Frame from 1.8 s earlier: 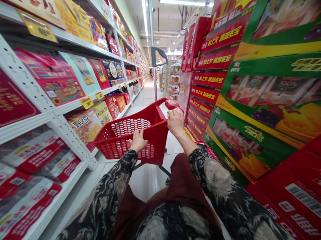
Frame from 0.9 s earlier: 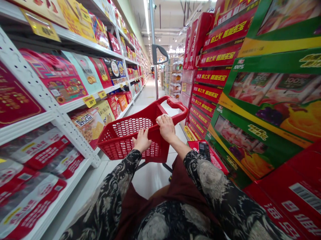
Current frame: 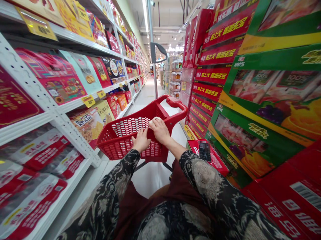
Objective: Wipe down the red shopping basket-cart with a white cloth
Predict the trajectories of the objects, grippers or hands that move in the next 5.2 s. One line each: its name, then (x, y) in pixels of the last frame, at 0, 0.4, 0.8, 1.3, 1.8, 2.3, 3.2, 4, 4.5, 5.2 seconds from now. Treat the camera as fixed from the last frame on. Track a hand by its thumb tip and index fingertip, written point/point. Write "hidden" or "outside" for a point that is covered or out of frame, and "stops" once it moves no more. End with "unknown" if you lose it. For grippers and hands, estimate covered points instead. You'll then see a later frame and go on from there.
red shopping basket-cart: (141, 132) (141, 132) (141, 132) (141, 132) (143, 132) (143, 129) (142, 127) (139, 128) (138, 126) (137, 124)
white cloth: (155, 121) (152, 118) (148, 124) (146, 126) (153, 122) (160, 117) (170, 115) (151, 123) (152, 120) (144, 123)
left hand: (149, 139)/(148, 128) (153, 119)/(157, 115) (150, 123)/(149, 117) (146, 124)/(147, 123) unknown
right hand: (152, 128)/(148, 124) (155, 120)/(155, 111) (152, 123)/(153, 116) (154, 128)/(150, 126) (164, 122)/(159, 117) (162, 122)/(163, 113) (174, 116)/(173, 107) (168, 122)/(165, 113) (168, 122)/(163, 113) (161, 121)/(157, 114)

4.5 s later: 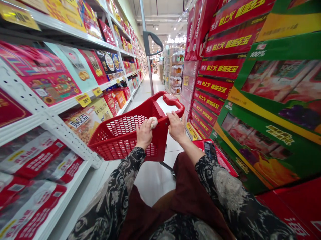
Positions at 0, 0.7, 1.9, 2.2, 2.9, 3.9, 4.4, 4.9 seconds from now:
red shopping basket-cart: (137, 130) (137, 128) (142, 126) (142, 125) (142, 122) (142, 123) (142, 122) (139, 120)
white cloth: (153, 123) (145, 125) (128, 134) (116, 136) (131, 130) (144, 125) (150, 121) (150, 121)
left hand: (150, 128)/(153, 120) (144, 131)/(146, 123) (128, 138)/(128, 131) (117, 140)/(116, 134) (131, 134)/(130, 128) (144, 130)/(145, 123) (151, 125)/(150, 116) unknown
right hand: (171, 124)/(166, 114) (164, 123)/(159, 115) (155, 128)/(153, 120) (153, 130)/(149, 123) (155, 129)/(150, 121) (155, 128)/(150, 121) (152, 126)/(149, 118) (151, 122)/(148, 117)

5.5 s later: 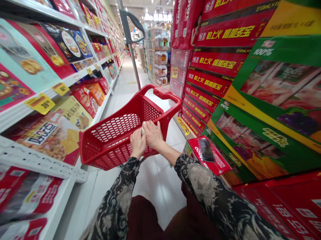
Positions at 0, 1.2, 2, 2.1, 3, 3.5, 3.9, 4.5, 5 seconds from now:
red shopping basket-cart: (129, 131) (137, 140) (135, 140) (135, 140) (132, 139) (134, 138) (135, 137) (136, 137) (145, 134)
white cloth: (143, 131) (168, 121) (159, 124) (165, 120) (149, 132) (154, 129) (169, 117) (160, 125) (179, 116)
left hand: (144, 133)/(145, 128) (147, 152)/(144, 139) (144, 153)/(141, 140) (143, 153)/(141, 140) (142, 153)/(140, 140) (142, 153)/(140, 141) (143, 152)/(140, 141) (142, 151)/(140, 141) (149, 152)/(146, 138)
right hand: (145, 132)/(143, 124) (170, 124)/(166, 118) (162, 127)/(157, 120) (167, 124)/(162, 116) (153, 135)/(146, 129) (156, 133)/(151, 129) (168, 123)/(163, 118) (160, 126)/(158, 125) (177, 122)/(173, 117)

